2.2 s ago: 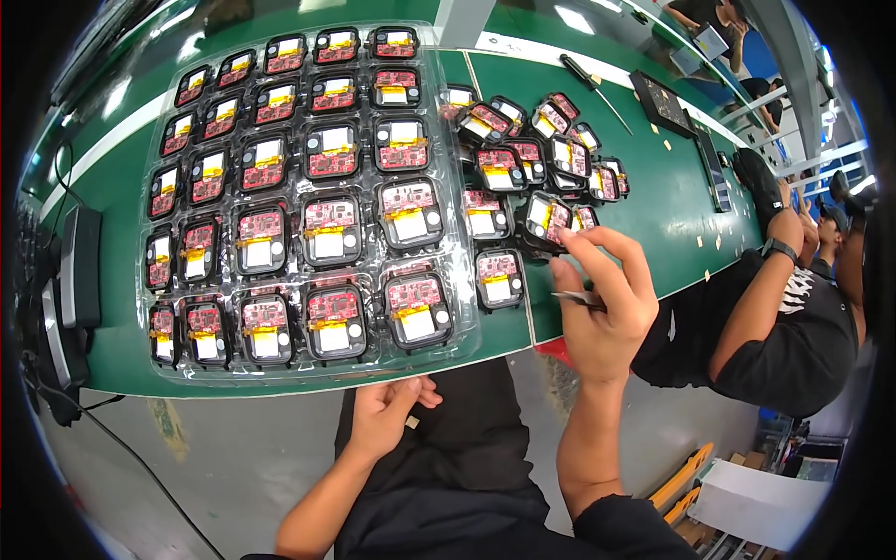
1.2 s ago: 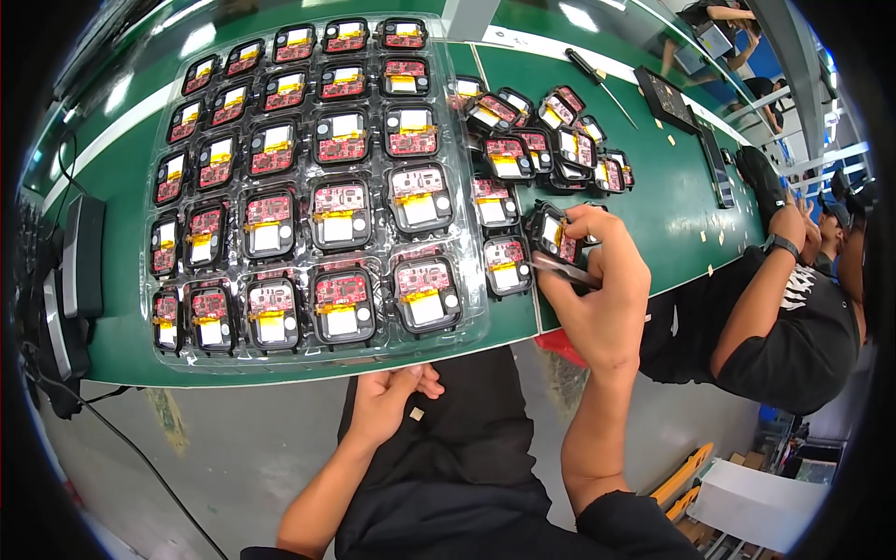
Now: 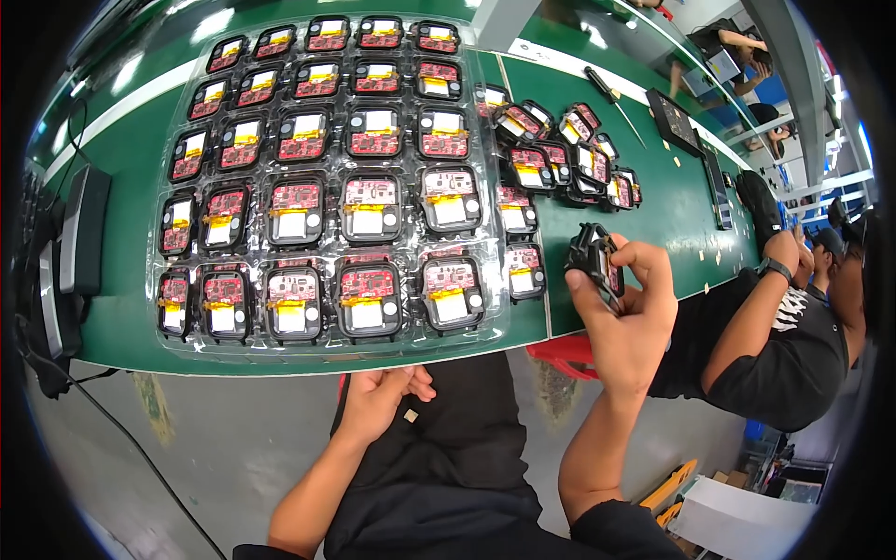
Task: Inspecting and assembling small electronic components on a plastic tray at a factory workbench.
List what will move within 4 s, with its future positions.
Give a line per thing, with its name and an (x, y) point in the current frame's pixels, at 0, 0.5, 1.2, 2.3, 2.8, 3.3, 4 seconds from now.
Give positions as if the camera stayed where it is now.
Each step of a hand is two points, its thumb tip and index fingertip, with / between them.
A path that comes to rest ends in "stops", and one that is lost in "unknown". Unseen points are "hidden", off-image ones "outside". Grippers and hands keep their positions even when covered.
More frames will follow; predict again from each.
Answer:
metal tweezers: (605, 291) (531, 304) (530, 304) (583, 262) (596, 261) (587, 276) (614, 260)
black watch case with red circuit board: (599, 260) (543, 269) (547, 269) (590, 234) (584, 222) (584, 234) (614, 232)
right hand: (572, 277)/(615, 263) (514, 297)/(556, 260) (515, 301)/(558, 259) (569, 259)/(606, 232) (577, 251)/(601, 227) (564, 265)/(596, 234) (597, 249)/(624, 233)

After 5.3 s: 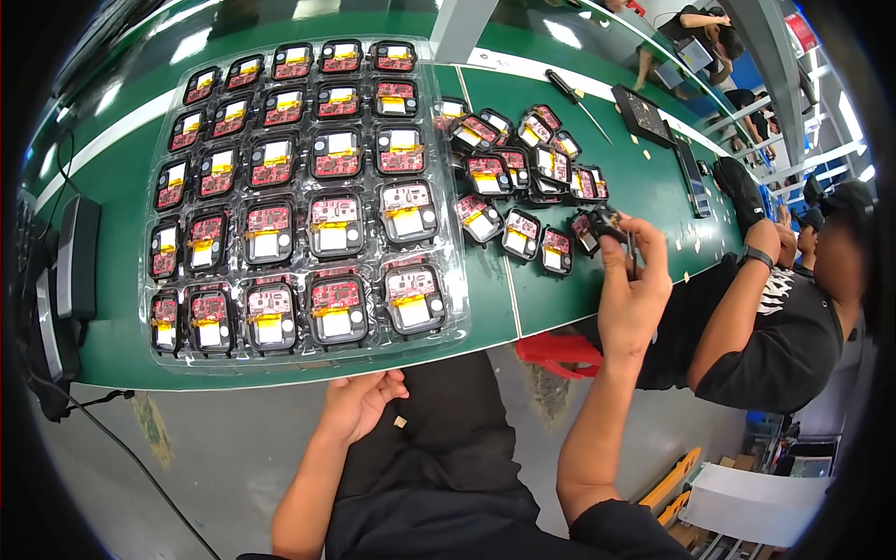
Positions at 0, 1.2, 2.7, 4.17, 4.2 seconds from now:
metal tweezers: (631, 252) (632, 241) (605, 269) (520, 319) (521, 318)
left hand: (379, 368)/(388, 362) (363, 363)/(380, 356) (363, 360)/(387, 356) stops
right hand: (603, 235)/(620, 226) (631, 246)/(627, 212) (613, 284)/(608, 236) (543, 306)/(520, 256) (543, 304)/(520, 254)

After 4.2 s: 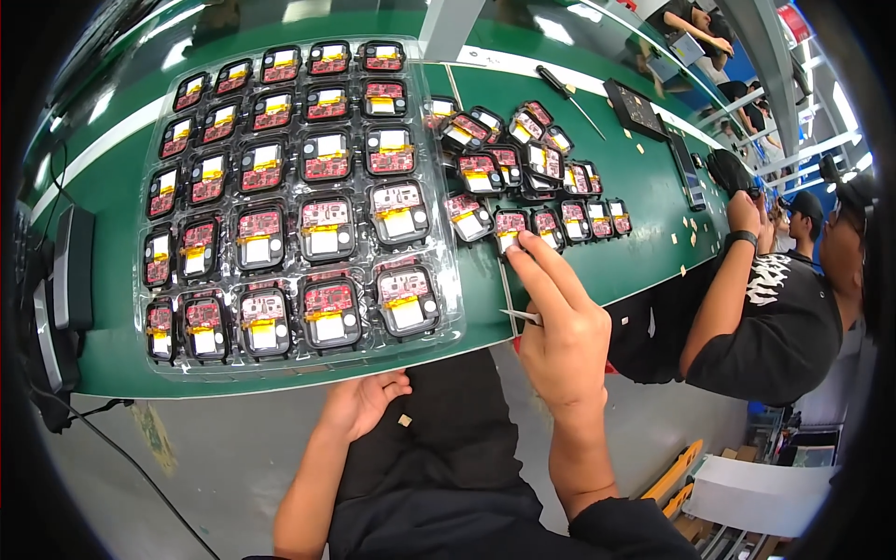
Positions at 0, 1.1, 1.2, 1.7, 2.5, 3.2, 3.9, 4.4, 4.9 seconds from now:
metal tweezers: (522, 316) (522, 330) (529, 327) (537, 322) (596, 301) (654, 230) (576, 347) (472, 455) (425, 395)
black watch case with red circuit board: hidden hidden hidden hidden hidden (634, 186) (657, 218) (416, 415) (382, 405)
right hand: (544, 302)/(520, 252) (543, 313)/(522, 262) (545, 313)/(524, 261) (552, 311)/(528, 262) (595, 297)/(584, 246) (653, 234)/(649, 200) (655, 225)/(664, 232) (425, 447)/(448, 414) (426, 413)/(431, 384)

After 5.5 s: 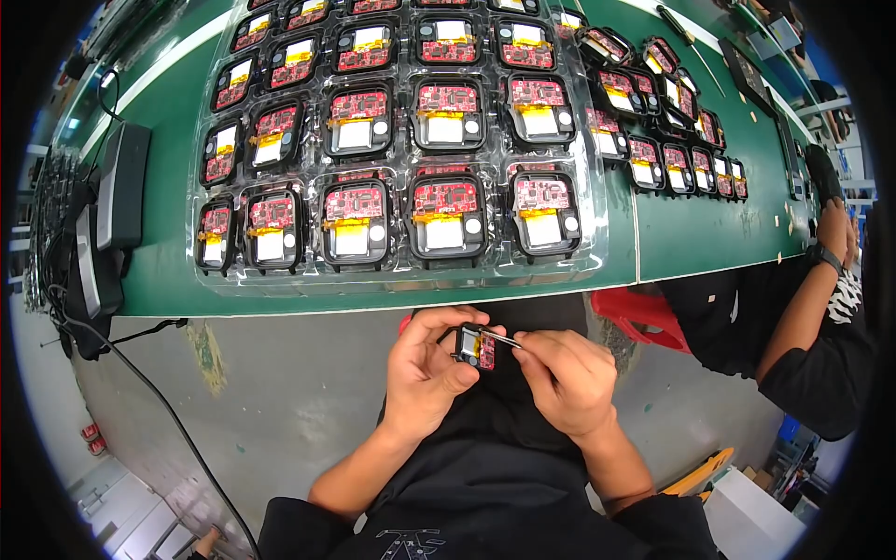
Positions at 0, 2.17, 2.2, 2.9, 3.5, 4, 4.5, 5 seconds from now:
metal tweezers: (504, 340) (490, 336) (497, 335) (676, 285) (771, 257) (760, 249) (750, 242) (754, 250)
black watch case with red circuit board: (476, 347) (461, 435) (468, 437) (640, 224) (625, 211) stops
left hand: (473, 376)/(466, 314) (478, 513)/(454, 422) (484, 509)/(464, 425) (534, 422)/(541, 386) (493, 335)/(500, 329) (514, 334)/(521, 322) (510, 331)/(516, 318) (505, 328)/(511, 317)
right hand: (521, 348)/(528, 340) (501, 344)/(500, 332) (504, 353)/(503, 341) (649, 244)/(665, 240) (732, 196)/(727, 202) (723, 196)/(715, 206) stops

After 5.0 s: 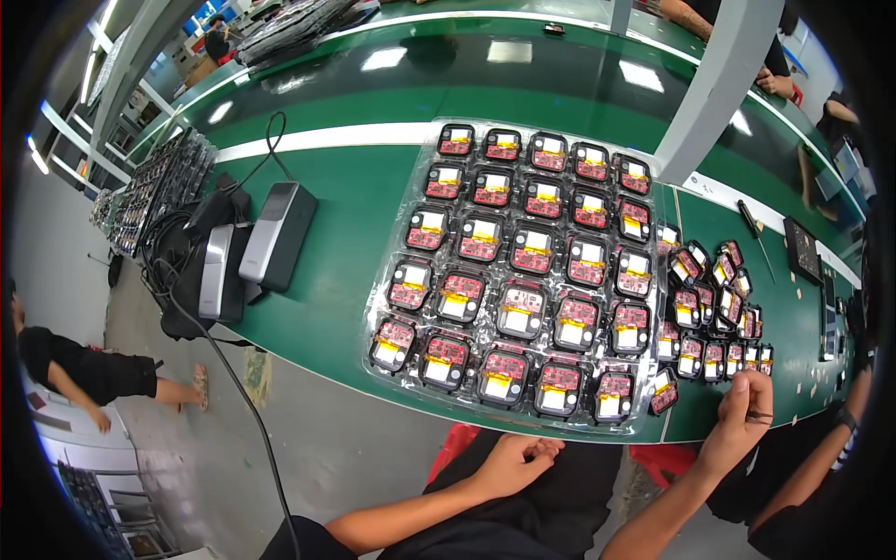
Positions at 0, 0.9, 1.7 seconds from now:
metal tweezers: (759, 417) hidden (743, 400)
left hand: (552, 454)/(559, 446) (415, 509)/(407, 509) (366, 408)/(366, 409)
right hand: (740, 377)/(734, 383) (776, 401)/(792, 377) (755, 399)/(787, 376)

